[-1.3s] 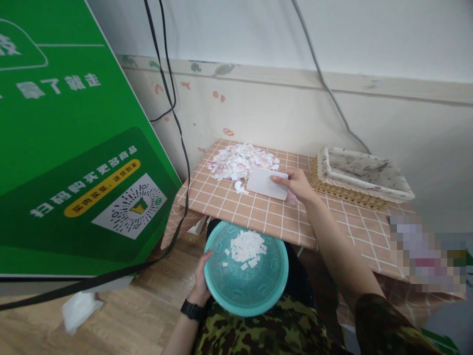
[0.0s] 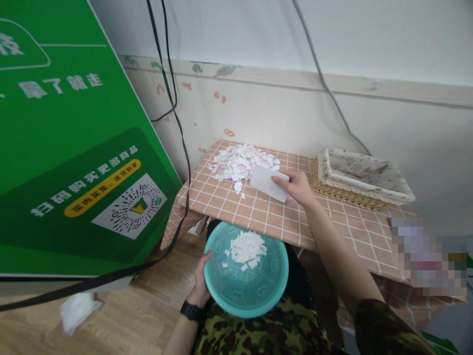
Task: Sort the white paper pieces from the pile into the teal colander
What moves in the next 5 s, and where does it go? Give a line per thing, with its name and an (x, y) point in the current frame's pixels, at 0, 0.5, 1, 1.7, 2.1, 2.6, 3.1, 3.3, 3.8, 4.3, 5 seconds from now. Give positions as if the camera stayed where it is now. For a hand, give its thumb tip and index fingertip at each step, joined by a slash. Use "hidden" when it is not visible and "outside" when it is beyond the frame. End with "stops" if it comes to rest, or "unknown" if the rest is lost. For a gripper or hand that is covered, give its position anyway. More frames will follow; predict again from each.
white flat scraper card: (268, 183) (244, 202) (251, 195) (256, 186) (251, 191) (270, 188) (267, 192) (262, 189) (266, 190) (270, 194) (264, 197)
right hand: (276, 178)/(273, 179) (254, 214)/(245, 203) (259, 211)/(251, 200) (261, 188)/(256, 186) (261, 190)/(257, 191) (277, 188)/(275, 188) (274, 190)/(272, 192) (271, 188)/(268, 191) (273, 187)/(271, 190) (275, 192)/(273, 195) (271, 195)/(271, 202)

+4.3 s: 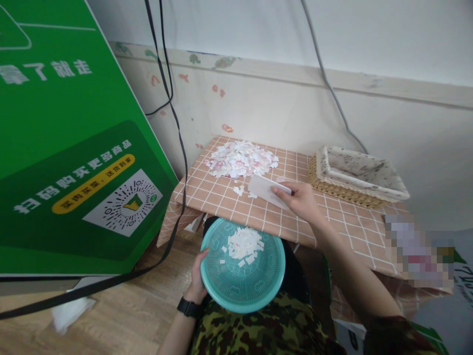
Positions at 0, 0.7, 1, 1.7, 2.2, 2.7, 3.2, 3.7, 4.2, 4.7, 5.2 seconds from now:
white flat scraper card: (269, 191) (264, 194) (260, 193) (261, 197) (258, 198) (253, 195) (252, 191) (258, 192) (255, 192) (255, 191) (266, 202)
right hand: (275, 189)/(272, 192) (270, 192)/(270, 200) (267, 192)/(263, 195) (268, 196)/(267, 202) (264, 197)/(262, 199) (261, 195)/(257, 196) (261, 190)/(258, 192) (264, 190)/(262, 192) (263, 190)/(261, 191) (262, 190)/(261, 191) (274, 206)/(271, 204)

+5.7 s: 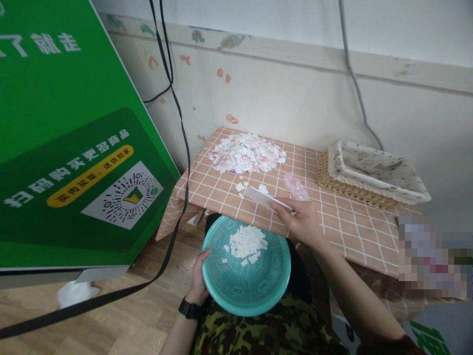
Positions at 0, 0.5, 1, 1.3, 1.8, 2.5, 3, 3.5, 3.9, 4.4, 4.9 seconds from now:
white flat scraper card: (266, 200) (273, 202) (260, 203) (263, 193) (236, 219) (260, 212) (255, 213) (278, 211) (276, 212) (267, 216) (301, 198)
right hand: (276, 205)/(270, 200) (281, 207)/(274, 204) (271, 207)/(263, 202) (273, 197)/(266, 192) (250, 242)/(239, 230) (269, 237)/(261, 222) (265, 238)/(256, 223) (290, 232)/(283, 219) (289, 236)/(280, 221) (280, 239)/(270, 225) (306, 209)/(301, 201)

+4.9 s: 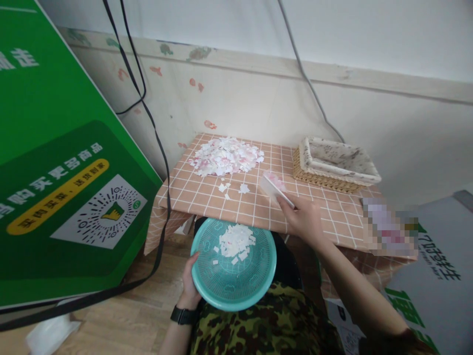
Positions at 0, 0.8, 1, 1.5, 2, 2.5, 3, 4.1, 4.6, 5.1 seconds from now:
white flat scraper card: (276, 191) (261, 203) (265, 207) (265, 201) (256, 201) (270, 186) (243, 183) (239, 179) (237, 179) (248, 191)
small bunch of white paper pieces: (231, 189) (234, 198) (234, 198) (234, 197) (234, 197) (234, 197) (234, 197) (234, 197) (234, 197) (231, 201)
right hand: (281, 201)/(277, 194) (270, 206)/(264, 207) (275, 209)/(267, 206) (274, 204)/(267, 201) (269, 213)/(260, 204) (274, 196)/(269, 188) (251, 187)/(246, 185) (246, 182)/(242, 179) (243, 182)/(238, 179) (255, 193)/(250, 192)

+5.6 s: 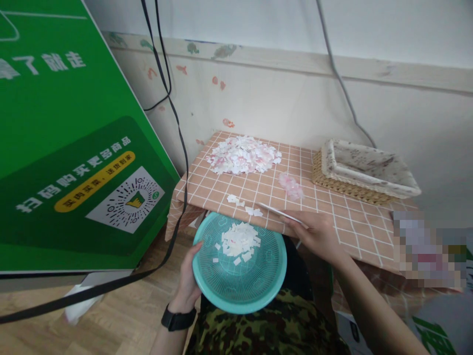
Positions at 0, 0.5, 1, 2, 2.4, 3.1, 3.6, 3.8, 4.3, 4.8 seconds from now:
teal plastic colander: (239, 262) (239, 262) (230, 259) (227, 258) (239, 264) (248, 261) (252, 264) (255, 266) (260, 266) (262, 266)
white flat scraper card: (280, 214) (268, 230) (255, 202) (248, 210) (249, 165) (249, 162) (250, 167) (249, 168) (256, 171) (261, 174)
small bunch of white paper pieces: (245, 206) (236, 201) (235, 201) (232, 228) hidden hidden hidden hidden hidden hidden
small clump of white paper pieces: hidden hidden hidden hidden hidden (237, 180) (237, 192) stops
left hand: (205, 245)/(210, 243) (203, 244)/(209, 244) (196, 243)/(201, 240) (191, 243)/(197, 241) (205, 247)/(211, 246) (215, 244)/(221, 245) (217, 246)/(224, 249) (220, 246)/(226, 248) (224, 245)/(230, 248) (226, 245)/(232, 247)
right hand: (290, 222)/(280, 214) (281, 236)/(270, 229) (261, 206)/(253, 200) (261, 213)/(251, 208) (260, 165)/(256, 163) (258, 159)/(257, 162) (256, 164)/(255, 166) (257, 165)/(256, 166) (261, 167)/(259, 169) (265, 168)/(262, 170)

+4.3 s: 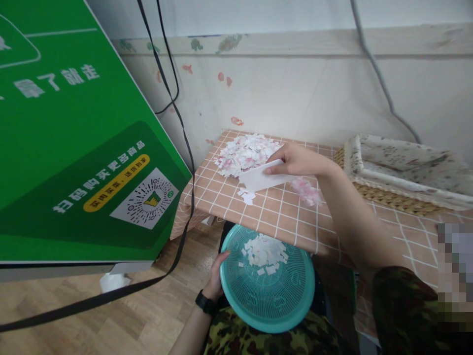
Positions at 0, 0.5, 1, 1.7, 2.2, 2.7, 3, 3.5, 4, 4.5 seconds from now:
white flat scraper card: (262, 177) (268, 181) (263, 172) (271, 209) (262, 206) (263, 200) (261, 200) (255, 206) (243, 198) (264, 190)
small clump of white paper pieces: (247, 196) (247, 196) (247, 196) (247, 196) (247, 196) (247, 196) (247, 196) (241, 198) (239, 199) (236, 200)
right hand: (268, 173)/(266, 174) (273, 175)/(270, 175) (271, 172)/(270, 173) (279, 220)/(277, 211) (271, 219)/(265, 208) (271, 210)/(266, 206) (269, 211)/(264, 206) (265, 215)/(259, 206) (250, 210)/(244, 199) (270, 194)/(269, 199)

